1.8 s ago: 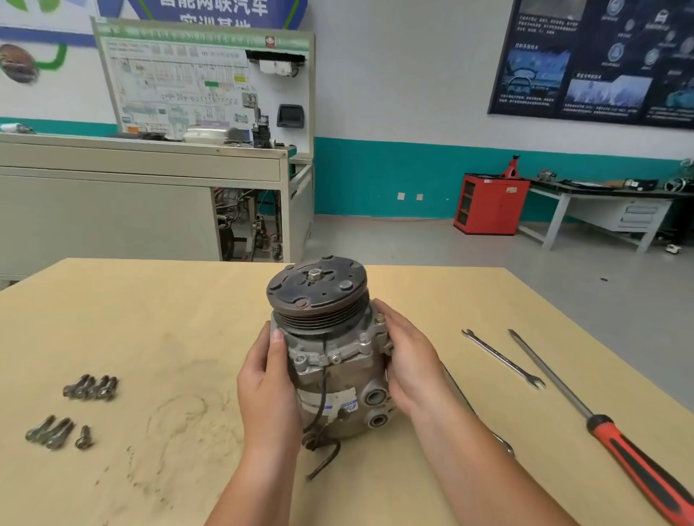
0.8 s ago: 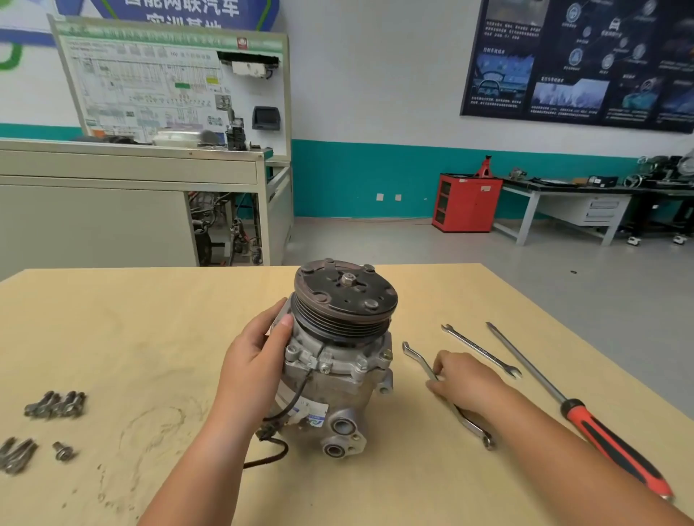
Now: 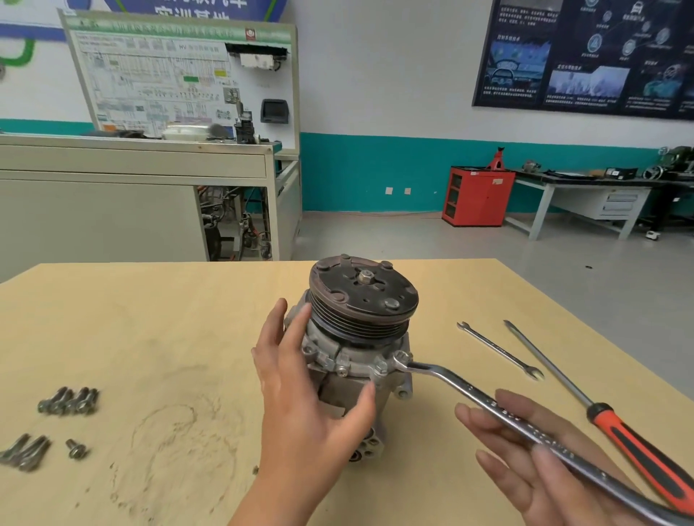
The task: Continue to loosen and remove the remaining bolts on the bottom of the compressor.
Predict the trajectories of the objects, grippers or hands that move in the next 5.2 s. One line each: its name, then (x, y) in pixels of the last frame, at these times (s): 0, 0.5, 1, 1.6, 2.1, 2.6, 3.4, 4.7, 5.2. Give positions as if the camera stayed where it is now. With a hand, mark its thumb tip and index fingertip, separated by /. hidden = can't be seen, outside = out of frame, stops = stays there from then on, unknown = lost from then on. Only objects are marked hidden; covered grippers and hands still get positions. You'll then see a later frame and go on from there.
offset box-end wrench: (542, 439) (488, 449) (404, 469) (430, 323) (514, 433) (506, 388) (497, 334) (567, 396) (562, 403)
left hand: (377, 385)/(330, 300) (381, 384)/(374, 351) (384, 384)/(386, 344) (383, 382)/(383, 355) (383, 390)/(378, 360) (382, 390)/(381, 363) (385, 401)/(366, 343) (311, 369)/(287, 359) (303, 360)/(298, 357)
right hand: (499, 461)/(480, 390) (469, 474)/(436, 383) (361, 503)/(365, 386) (442, 305)/(422, 303) (485, 410)/(443, 390) unknown

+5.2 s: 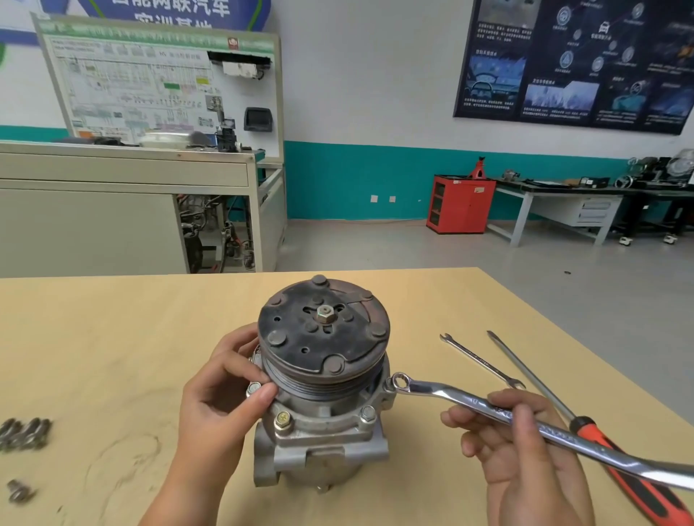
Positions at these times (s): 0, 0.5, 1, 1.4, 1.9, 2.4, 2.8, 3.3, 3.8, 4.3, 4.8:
offset box-end wrench: (542, 431) (528, 411) (524, 389) (410, 303) (526, 352) (481, 459) (511, 425) (409, 305) (504, 448) (512, 445) (388, 303)
left hand: (272, 386)/(267, 383) (269, 386)/(269, 386) (297, 379)/(268, 324) (284, 385)/(272, 321) (289, 387)/(273, 323) (289, 385)/(270, 326) (285, 378)/(269, 320) (273, 386)/(278, 333) (275, 387)/(279, 337) (272, 394)/(278, 337) (279, 384)/(277, 337)
right hand: (512, 398)/(489, 413) (501, 389)/(471, 388) (522, 355)/(494, 376) (403, 274)/(404, 290) (507, 321)/(488, 328) (498, 478)/(441, 405) (506, 385)/(476, 426) (390, 280)/(396, 296) (507, 475)/(483, 439) (498, 393)/(454, 405) (361, 270)/(351, 286)

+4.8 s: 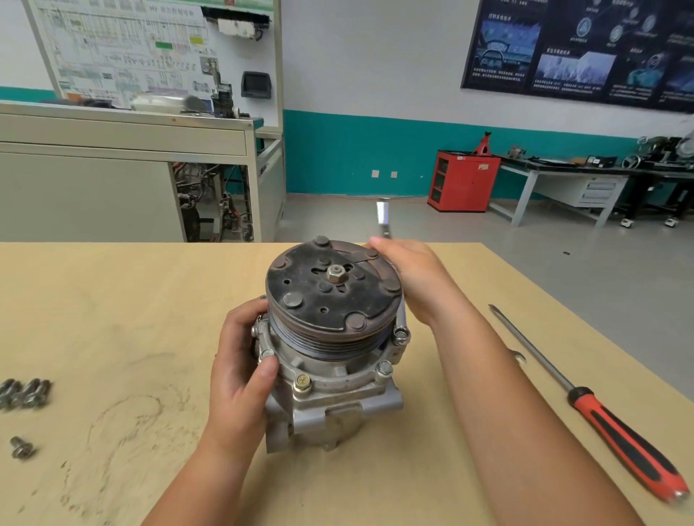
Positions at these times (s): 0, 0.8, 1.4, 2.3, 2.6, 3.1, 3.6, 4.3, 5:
metal compressor with black pulley: (331, 343) (321, 341) (316, 345) stops
offset box-end wrench: (393, 271) (581, 436) (454, 447) (458, 324) (444, 317) (421, 295) (440, 467) (470, 365) (418, 291)
left hand: (282, 345)/(279, 299) (273, 342)/(279, 300) (262, 320)/(290, 304) (238, 299)/(265, 307) (205, 322)/(267, 298) (280, 380)/(255, 304) (278, 366)/(259, 301) (273, 377)/(273, 293) (276, 375)/(263, 297)
right hand: (365, 237)/(354, 253) (673, 466)/(553, 436) (478, 451)/(435, 467) (431, 299)/(393, 324) (426, 286)/(394, 327) (412, 259)/(396, 300) outside/(343, 514) (448, 350)/(401, 370) (403, 277)/(387, 311)

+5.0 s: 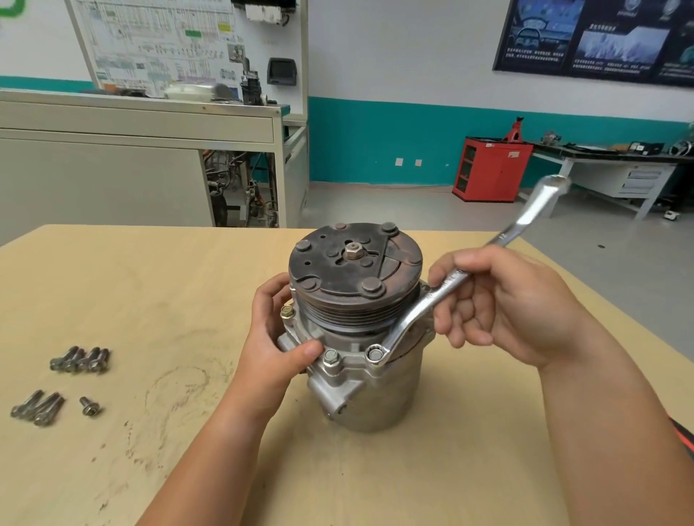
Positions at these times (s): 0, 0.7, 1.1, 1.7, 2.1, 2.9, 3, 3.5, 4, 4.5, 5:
offset box-end wrench: (466, 271) (461, 429) (492, 436) (550, 312) (520, 418) (472, 282) (458, 272) (511, 413) (490, 420) (504, 353) (500, 276)
right hand: (449, 259)/(436, 290) (385, 504)/outside (419, 506)/(420, 468) (604, 267)/(556, 309) (568, 368)/(514, 340) (480, 272)/(474, 308) (466, 256)/(465, 283) (506, 391)/(486, 369) (486, 453)/(461, 439) (504, 336)/(496, 342) (507, 259)/(485, 255)

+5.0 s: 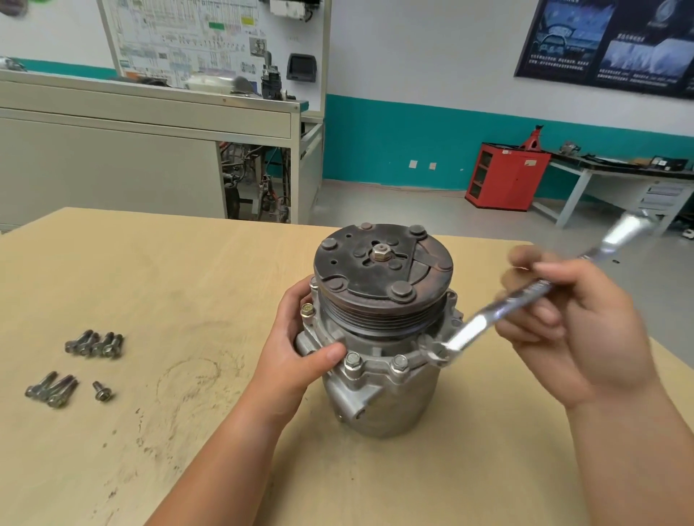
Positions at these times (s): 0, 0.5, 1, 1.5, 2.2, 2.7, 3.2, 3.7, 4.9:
metal compressor with black pulley: (382, 329) (381, 333) (399, 336) (396, 334) (401, 329) (408, 328) stops
offset box-end wrench: (537, 290) (629, 477) (631, 456) (616, 337) (536, 462) (583, 455) (582, 336) (560, 476) (556, 316)
left hand: (351, 352)/(332, 276) (361, 382)/(332, 280) (435, 406)/(352, 318) (423, 402)/(352, 316) (426, 403)/(372, 323) (431, 409)/(383, 330) (430, 411)/(387, 333) (428, 410)/(382, 329) (428, 412)/(382, 329)
right hand: (544, 272)/(522, 267) (629, 474)/(572, 434) (629, 449)/(588, 400) (603, 338)/(559, 343) (544, 456)/(494, 408) (594, 492)/(554, 464) (611, 336)/(548, 334) (522, 491)/(486, 413) (571, 307)/(538, 316)

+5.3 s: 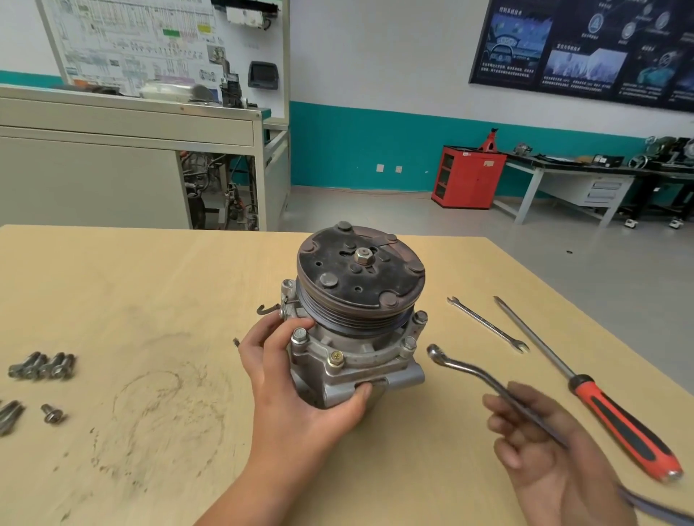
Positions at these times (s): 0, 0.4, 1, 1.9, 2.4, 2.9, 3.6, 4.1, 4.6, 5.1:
offset box-end wrench: (548, 428) (499, 447) (550, 420) (567, 414) (490, 437) (504, 434) (527, 303) (498, 421) (539, 335) (551, 354)
right hand: (539, 392)/(487, 374) (448, 449)/(468, 391) (491, 395)/(475, 378) (522, 394)/(530, 379) (434, 448)/(471, 421) (488, 443)/(460, 414) (539, 266)/(525, 299) (504, 441)/(463, 388) (525, 334)/(485, 341) (518, 345)/(484, 316)

